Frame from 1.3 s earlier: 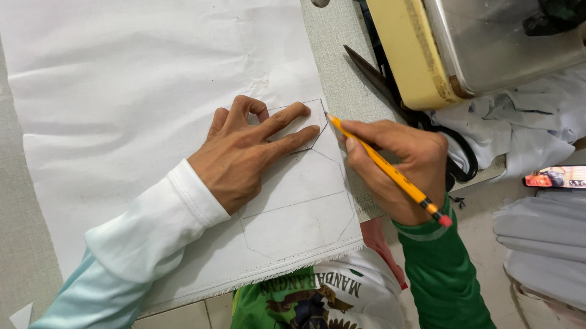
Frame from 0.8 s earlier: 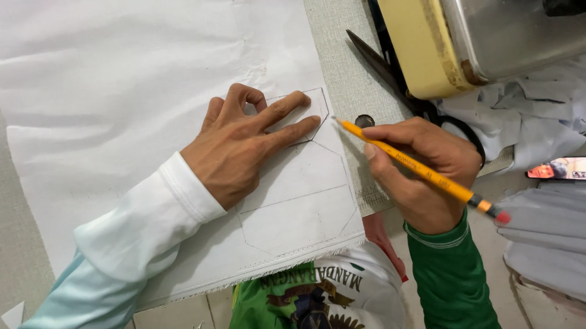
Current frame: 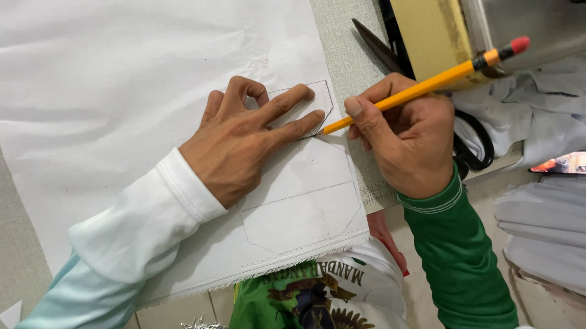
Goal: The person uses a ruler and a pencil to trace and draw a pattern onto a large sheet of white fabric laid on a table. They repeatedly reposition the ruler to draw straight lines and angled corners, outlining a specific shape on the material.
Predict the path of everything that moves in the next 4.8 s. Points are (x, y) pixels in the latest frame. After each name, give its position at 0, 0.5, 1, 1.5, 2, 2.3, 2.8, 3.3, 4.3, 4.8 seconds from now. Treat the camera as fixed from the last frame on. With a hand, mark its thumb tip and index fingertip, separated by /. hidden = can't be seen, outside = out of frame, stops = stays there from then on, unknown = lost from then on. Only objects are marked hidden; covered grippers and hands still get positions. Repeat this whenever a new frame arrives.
yellow pencil with red eraser: (421, 89) (441, 58) (451, 118) (348, 105) (348, 104) (396, 52) (291, 71) (281, 62) (376, 40) (389, 43)
small white template ruler with angled corners: (287, 113) (287, 113) (288, 112) (283, 117) (268, 126) (268, 125) (261, 119) (263, 121) stops
left hand: (237, 140)/(318, 120) (239, 136)/(317, 119) (244, 136)/(318, 117) (268, 131)/(303, 126) (333, 181)/(310, 130) (334, 187)/(305, 127) (333, 186)/(301, 129) (336, 187)/(303, 129) (349, 203)/(304, 120) (353, 203)/(305, 124)
right hand: (350, 100)/(354, 117) (359, 68)/(367, 94) (386, 94)/(386, 70) (335, 100)/(329, 105) (333, 100)/(328, 106) (329, 76)/(297, 24) (251, 83)/(248, 77) (239, 81)/(239, 75) (325, 62)/(324, 66) (348, 59)/(341, 62)

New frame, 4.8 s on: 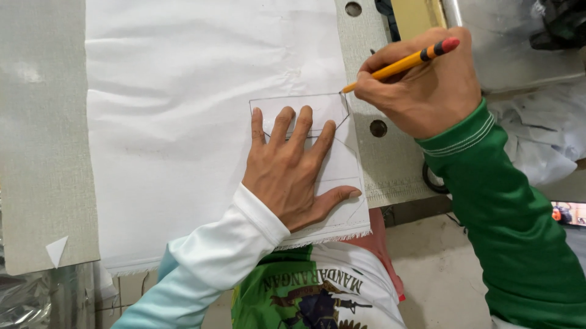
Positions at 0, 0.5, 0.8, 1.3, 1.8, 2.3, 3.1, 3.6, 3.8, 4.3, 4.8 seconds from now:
yellow pencil with red eraser: (400, 67) (413, 65) (331, 94) (319, 101) (283, 109) (267, 118) (222, 156) (230, 156) (233, 164) (235, 180) (224, 175)
left hand: (361, 193)/(328, 123) (363, 191)/(328, 123) (341, 170)/(326, 119) (302, 123)/(301, 118) (265, 119)/(284, 75) (265, 93)/(255, 97) (233, 138)/(235, 133) (239, 137)/(238, 133) (243, 145)/(245, 137) (248, 162)/(248, 153) (243, 157)/(238, 152)
right hand: (368, 76)/(362, 78) (364, 67)/(367, 70) (316, 95)/(297, 85) (310, 110)/(301, 98) (296, 125)/(299, 110) (304, 124)/(277, 127) (294, 117)/(258, 116) (296, 115)/(257, 116) (296, 115)/(257, 117) (303, 116)/(257, 120) (303, 113)/(258, 120)

